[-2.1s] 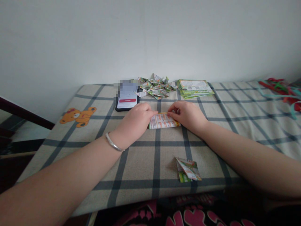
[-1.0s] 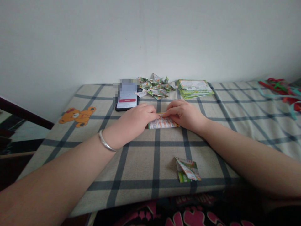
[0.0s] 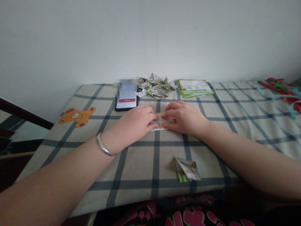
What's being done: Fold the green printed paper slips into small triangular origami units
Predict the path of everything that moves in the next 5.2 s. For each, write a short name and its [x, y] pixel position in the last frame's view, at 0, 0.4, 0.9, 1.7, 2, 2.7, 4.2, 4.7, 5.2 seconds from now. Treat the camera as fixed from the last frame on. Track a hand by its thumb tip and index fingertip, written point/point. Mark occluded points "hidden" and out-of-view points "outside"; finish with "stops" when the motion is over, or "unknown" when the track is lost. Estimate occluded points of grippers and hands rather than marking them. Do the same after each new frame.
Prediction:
left hand: [158, 125]/[156, 121] [159, 128]/[156, 121] [158, 130]/[156, 120] [153, 130]/[154, 119] [150, 130]/[156, 120] [153, 132]/[156, 122] [152, 127]/[160, 126] unknown
right hand: [162, 126]/[164, 119] [161, 128]/[164, 118] [161, 128]/[164, 118] [166, 130]/[163, 115] [170, 128]/[165, 113] [171, 128]/[163, 117] [169, 126]/[165, 129] [174, 127]/[171, 130] [180, 126]/[177, 130]

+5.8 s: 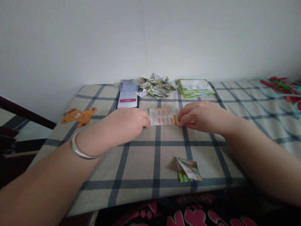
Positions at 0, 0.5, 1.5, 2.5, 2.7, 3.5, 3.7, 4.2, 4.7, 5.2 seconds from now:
left hand: [142, 124]/[148, 128] [150, 125]/[150, 126] [157, 126]/[155, 124] [155, 126]/[159, 127] [156, 129]/[161, 130] [154, 123]/[158, 120] [155, 121]/[159, 116] stops
right hand: [186, 123]/[182, 128] [181, 123]/[178, 123] [176, 121]/[173, 121] [176, 127]/[169, 127] [178, 127]/[173, 127] [180, 127]/[172, 126] [178, 126]/[172, 124] [173, 120]/[167, 118] [167, 118]/[164, 116] [169, 117]/[166, 116]

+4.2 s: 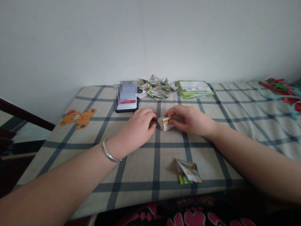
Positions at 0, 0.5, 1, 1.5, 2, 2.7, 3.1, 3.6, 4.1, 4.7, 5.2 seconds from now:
folded printed paper slip: [166, 123] [165, 123] [166, 123] [164, 122] [164, 121] [164, 122] [164, 123] [165, 121] [165, 118] [165, 118] [162, 116]
left hand: [154, 124]/[157, 119] [154, 124]/[157, 118] [156, 123]/[159, 119] [162, 123]/[160, 120] [162, 123]/[159, 120] [160, 121]/[158, 122] [160, 121]/[158, 120] [156, 117]/[154, 117] [157, 115]/[156, 113] [157, 116]/[155, 113] [154, 112]/[152, 111]
right hand: [172, 122]/[167, 120] [167, 120]/[163, 119] [168, 119]/[166, 119] [168, 120]/[167, 121] [169, 119]/[167, 120] [168, 119]/[166, 119] [166, 120]/[166, 120] [167, 120]/[165, 114] [167, 119]/[166, 113] [166, 116]/[170, 110] [166, 118]/[171, 110]

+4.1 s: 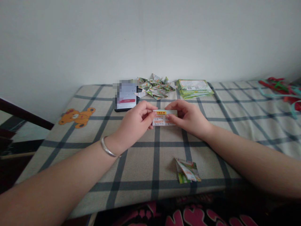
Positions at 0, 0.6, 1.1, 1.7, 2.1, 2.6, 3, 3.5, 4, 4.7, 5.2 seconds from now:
folded printed paper slip: [165, 117] [165, 117] [161, 115] [162, 115] [162, 116] [161, 117] [162, 117] [161, 120] [163, 124] [166, 112] [165, 114]
right hand: [166, 117]/[166, 112] [166, 114]/[170, 109] [165, 117]/[170, 109] [165, 113]/[171, 108] [165, 118]/[173, 109] [165, 117]/[174, 110] [165, 116]/[172, 112] [164, 119]/[167, 114] [164, 120]/[166, 120] [170, 110]/[174, 112] [172, 114]/[172, 115]

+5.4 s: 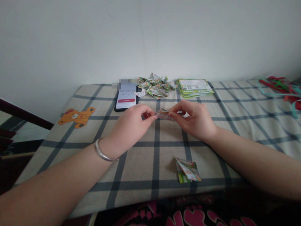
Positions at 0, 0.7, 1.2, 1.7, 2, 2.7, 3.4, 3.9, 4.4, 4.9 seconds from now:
folded printed paper slip: [164, 115] [164, 119] [161, 115] [161, 116] [162, 119] [161, 121] [162, 122] [162, 121] [157, 122] [157, 123]
left hand: [155, 116]/[154, 118] [158, 117]/[159, 117] [154, 112]/[151, 115] [153, 112]/[154, 110] [153, 114]/[154, 114] [154, 118]/[154, 118] [154, 121]/[156, 122] [144, 131]/[160, 125] [144, 131]/[153, 130] [144, 132]/[154, 131]
right hand: [171, 114]/[171, 115] [168, 117]/[168, 117] [165, 115]/[168, 110] [165, 114]/[169, 109] [166, 116]/[169, 112] [167, 117]/[167, 116] [166, 117]/[168, 116] [167, 115]/[167, 116] [164, 129]/[157, 128] [164, 128]/[159, 129]

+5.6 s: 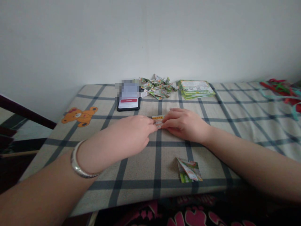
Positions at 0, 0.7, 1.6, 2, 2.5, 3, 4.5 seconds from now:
folded printed paper slip: [159, 121] [159, 121] [163, 122] [164, 123] [164, 122] [164, 121] [167, 120]
right hand: [166, 129]/[160, 129] [163, 132]/[158, 130] [175, 129]/[172, 130] [181, 128]/[177, 131] [181, 127]/[178, 130] [170, 127]/[168, 121] [178, 113]/[173, 115]

